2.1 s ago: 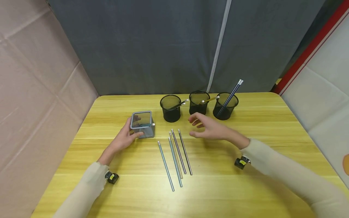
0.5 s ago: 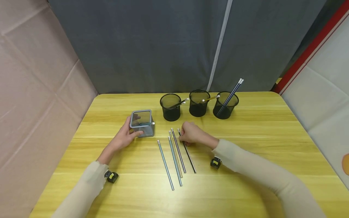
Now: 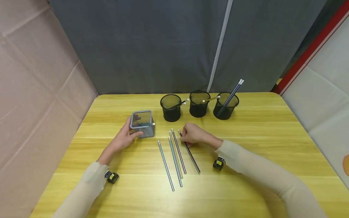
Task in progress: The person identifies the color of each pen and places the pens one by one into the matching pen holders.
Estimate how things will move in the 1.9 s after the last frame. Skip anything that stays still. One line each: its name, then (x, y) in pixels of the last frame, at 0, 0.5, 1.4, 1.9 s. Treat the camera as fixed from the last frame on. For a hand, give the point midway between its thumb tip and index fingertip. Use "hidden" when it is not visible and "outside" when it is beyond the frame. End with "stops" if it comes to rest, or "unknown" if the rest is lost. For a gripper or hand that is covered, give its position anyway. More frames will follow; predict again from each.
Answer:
black pencil: (189, 151) (192, 151) (194, 138) (192, 130)
right hand: (183, 141) (185, 139) (188, 125) (189, 117)

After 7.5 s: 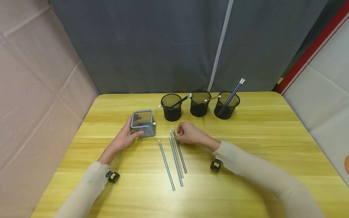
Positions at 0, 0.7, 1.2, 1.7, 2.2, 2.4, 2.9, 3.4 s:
dark blue pencil: (180, 151) (183, 149) (185, 148) (187, 148) (193, 144) (196, 142) (202, 138) (209, 131)
right hand: (177, 137) (180, 140) (179, 140) (180, 137) (187, 133) (191, 131) (199, 126) (206, 119)

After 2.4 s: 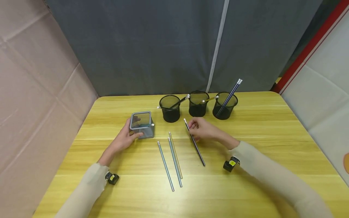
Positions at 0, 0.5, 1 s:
dark blue pencil: (195, 142) (201, 138) (207, 131)
right hand: (189, 131) (197, 126) (204, 120)

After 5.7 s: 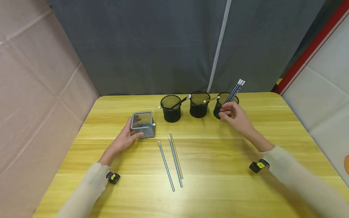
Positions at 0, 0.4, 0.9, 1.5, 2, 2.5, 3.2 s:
right hand: (222, 111) (212, 120) (196, 128) (178, 137) (174, 141) (173, 142) (174, 145)

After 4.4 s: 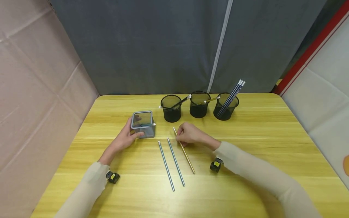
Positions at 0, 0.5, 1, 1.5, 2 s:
yellow pencil: (184, 151) (184, 147) (183, 139) (183, 130) (187, 123)
right hand: (178, 139) (178, 135) (178, 127) (181, 120) (186, 112)

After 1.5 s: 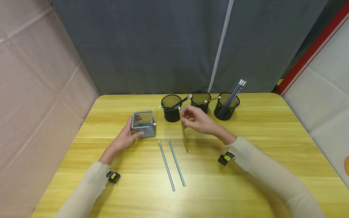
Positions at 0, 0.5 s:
yellow pencil: (184, 130) (188, 123)
right hand: (181, 120) (187, 112)

